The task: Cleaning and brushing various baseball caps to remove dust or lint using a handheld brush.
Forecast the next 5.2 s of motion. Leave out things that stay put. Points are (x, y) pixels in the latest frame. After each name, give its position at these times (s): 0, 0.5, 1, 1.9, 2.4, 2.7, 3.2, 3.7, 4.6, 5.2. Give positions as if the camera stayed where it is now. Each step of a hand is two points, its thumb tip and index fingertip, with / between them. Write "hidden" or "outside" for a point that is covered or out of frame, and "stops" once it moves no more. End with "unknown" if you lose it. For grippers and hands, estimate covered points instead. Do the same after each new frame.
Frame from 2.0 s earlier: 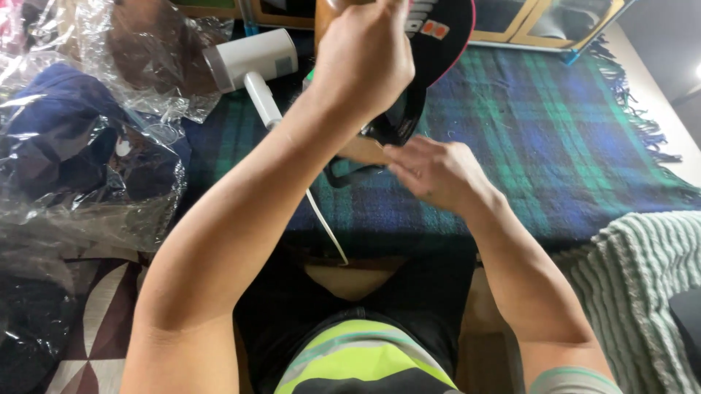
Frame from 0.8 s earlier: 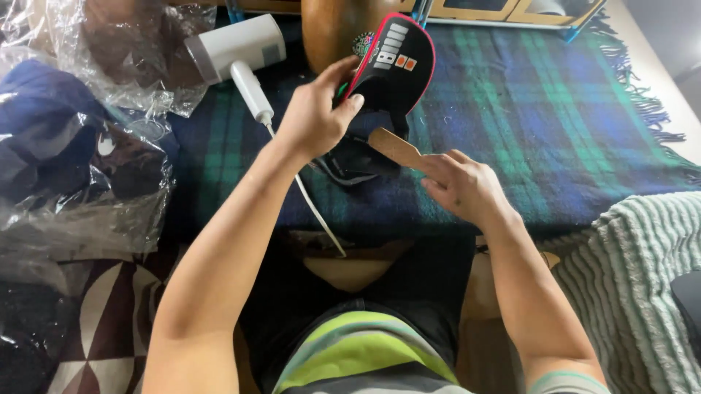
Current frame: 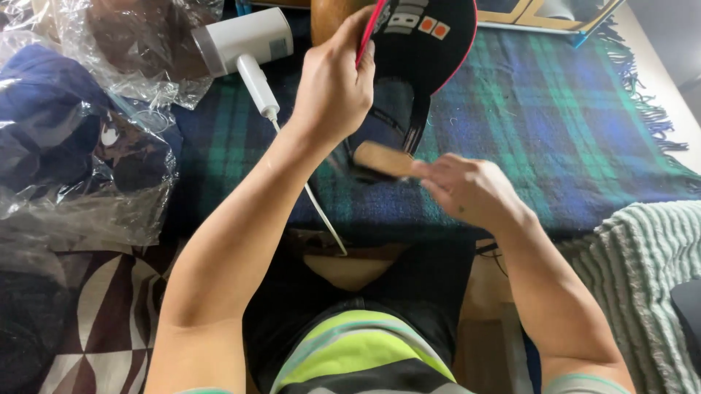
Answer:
green and black trucker cap with red-edged brim: (396, 85) (410, 90) (405, 89) (400, 96) (392, 90) (391, 78) (349, 94) (353, 95) (406, 74) (368, 100)
wooden handheld brush: (400, 164) (406, 134) (419, 112) (374, 176) (412, 120) (408, 153) (375, 156) (398, 142) (414, 105) (465, 112)
left hand: (371, 42)/(379, 8) (385, 68)/(389, 30) (371, 64)/(376, 26) (373, 64)/(374, 23) (357, 65)/(363, 24) (334, 70)/(319, 35) (310, 122)/(285, 109) (314, 128)/(289, 115) (377, 48)/outside (329, 134)/(281, 116)
right hand: (433, 174)/(416, 157) (427, 153)/(411, 136) (439, 142)/(428, 129) (401, 183)/(393, 178) (434, 150)/(430, 144) (437, 180)/(431, 166) (399, 179)/(401, 167) (400, 177)/(398, 163) (428, 133)/(421, 130) (430, 149)/(455, 140)

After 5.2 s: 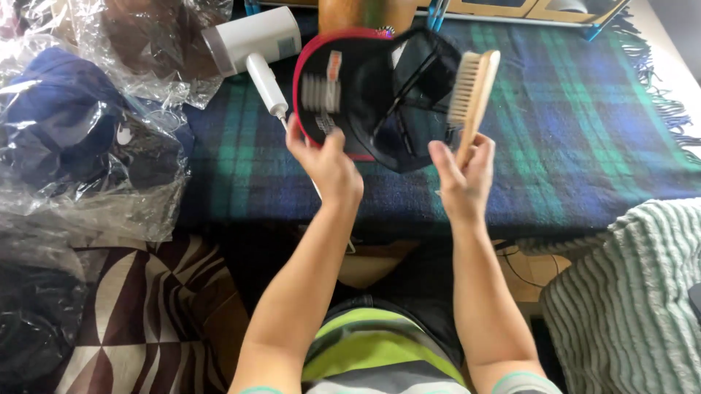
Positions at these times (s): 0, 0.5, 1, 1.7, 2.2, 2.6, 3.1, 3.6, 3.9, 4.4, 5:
green and black trucker cap with red-edged brim: (375, 98) (363, 107) (377, 119) (395, 119) (383, 122) (387, 125) (405, 139) (384, 88) (380, 121) (387, 140) (389, 133)
wooden handheld brush: (473, 109) (413, 96) (378, 146) (404, 124) (427, 120) (391, 129) (404, 135) (518, 123) (483, 84) (483, 115) (473, 109)
left hand: (337, 132)/(289, 115) (309, 134)/(303, 113) (316, 165)/(320, 149) (343, 171)/(335, 145) (331, 171)/(324, 145) (336, 172)/(330, 144) (346, 173)/(341, 152) (378, 157)/(393, 143) (395, 186)/(393, 184) (394, 217)/(404, 194) (389, 234)/(396, 171)
right hand: (437, 147)/(463, 138) (423, 126)/(434, 115) (396, 185)/(397, 170) (408, 151)/(408, 141) (426, 152)/(426, 149) (405, 167)/(401, 153) (403, 169)/(401, 156) (499, 183)/(494, 175) (475, 125)/(481, 113) (487, 132)/(484, 133) (443, 136)/(454, 131)

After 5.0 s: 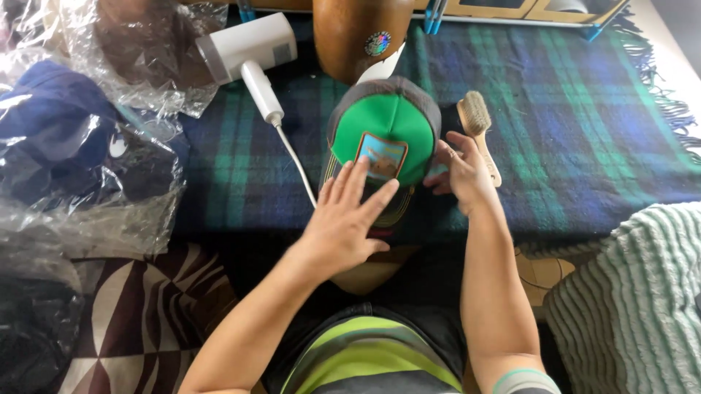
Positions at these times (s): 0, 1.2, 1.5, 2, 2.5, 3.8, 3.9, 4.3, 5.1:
green and black trucker cap with red-edged brim: (381, 142) (354, 127) (367, 131) (373, 135) (387, 143) (387, 143) (387, 143) (387, 143) (368, 139)
black-and-white patterned cardboard insert: hidden hidden (476, 23) (383, 86) (364, 113) (426, 113) (413, 110) (424, 102) (370, 127)
left hand: (384, 244)/(390, 181) (346, 196)/(322, 169) (342, 189)/(319, 167) (341, 195)/(300, 164) (330, 166)/(304, 123) (348, 126)/(370, 109) (343, 122)/(361, 100) (378, 144)/(369, 101) (320, 130)/(319, 128)
right hand: (437, 143)/(449, 137) (377, 79)/(380, 68) (483, 72)/(491, 64) (449, 131)/(451, 95) (424, 126)/(410, 96) (472, 139)/(489, 124) (460, 141)/(485, 120) (465, 137)/(458, 96) (407, 107)/(384, 95)

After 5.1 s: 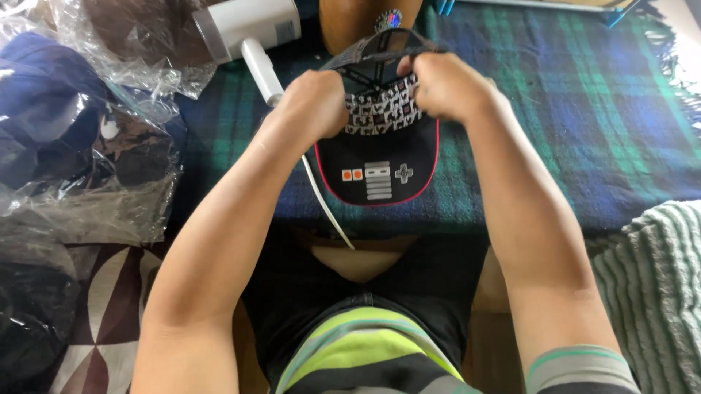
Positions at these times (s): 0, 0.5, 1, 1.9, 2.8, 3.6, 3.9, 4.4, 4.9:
black-and-white patterned cardboard insert: (381, 109) (377, 106) (385, 115) (403, 107) (431, 117) (407, 111) (384, 132) (404, 118) (414, 111)
left hand: (328, 112)/(326, 109) (331, 101)/(340, 99) (339, 107)/(351, 112) (338, 117)/(346, 103) (346, 105)/(369, 81) (342, 110)/(362, 72) (331, 112)/(339, 103) (384, 123)/(394, 106) (401, 139)/(405, 120)
right hand: (422, 90)/(397, 75) (407, 110)/(407, 97) (417, 107)/(418, 86) (350, 168)/(362, 154) (357, 153)/(354, 136) (368, 118)/(372, 126) (433, 112)/(436, 95) (433, 118)/(440, 94) (429, 123)/(438, 122)

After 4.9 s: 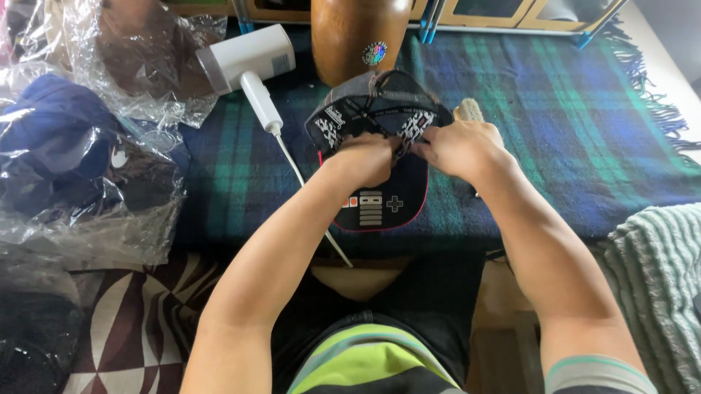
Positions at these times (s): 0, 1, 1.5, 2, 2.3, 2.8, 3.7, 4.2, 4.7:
green and black trucker cap with red-edged brim: (378, 146) (373, 143) (375, 144) (376, 143) (374, 144) (371, 144) (362, 130) (364, 111) (366, 114)
black-and-white patterned cardboard insert: (403, 134) (398, 144) (393, 146) (384, 152) (384, 153) (377, 156) (369, 139) (368, 124) (366, 126)
left hand: (392, 160)/(396, 142) (393, 160)/(385, 160) (385, 156)/(371, 146) (345, 147)/(346, 148) (360, 158)/(351, 161) (368, 168)/(358, 165) (357, 155)/(361, 152) (352, 131)/(351, 132) (340, 125)/(340, 124)
right hand: (417, 144)/(426, 143) (419, 132)/(428, 132) (417, 130)/(427, 130) (419, 132)/(426, 130) (416, 133)/(423, 125) (402, 166)/(410, 169) (380, 139)/(395, 135) (385, 120)/(388, 123) (384, 116)/(389, 115)

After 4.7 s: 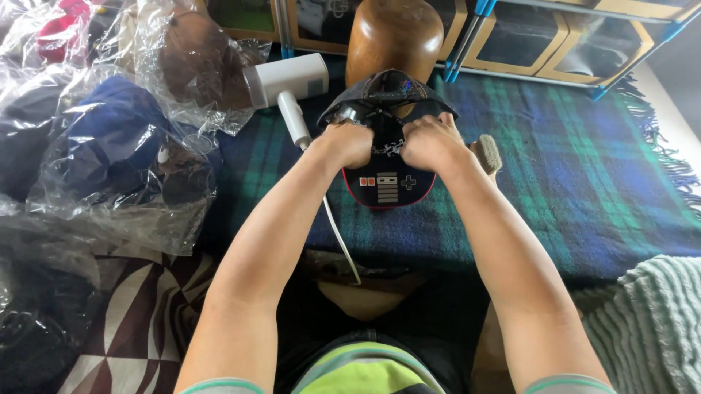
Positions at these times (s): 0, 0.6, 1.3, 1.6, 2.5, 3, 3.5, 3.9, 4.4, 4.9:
green and black trucker cap with red-edged brim: (389, 137) (387, 135) (393, 138) (388, 138) (394, 132) (398, 138) (391, 153) (388, 152) (385, 147) (400, 145)
black-and-white patterned cardboard insert: (388, 148) (386, 151) (392, 148) (386, 154) (378, 144) (394, 155) (394, 167) (388, 166) (389, 163) (411, 153)
left hand: (364, 144)/(364, 144) (365, 144)/(365, 150) (386, 149)/(374, 149) (371, 143)/(370, 145) (364, 171)/(341, 134) (367, 170)/(373, 145) (370, 171)/(370, 173) (368, 166)/(364, 170) (366, 155)/(363, 152) (374, 166)/(345, 123)
right hand: (405, 141)/(410, 141) (402, 146)/(408, 147) (390, 153)/(394, 147) (396, 145)/(404, 147) (381, 157)/(371, 155) (424, 164)/(418, 154) (409, 170)/(414, 167) (408, 162)/(416, 165) (419, 145)/(420, 149) (368, 161)/(372, 132)

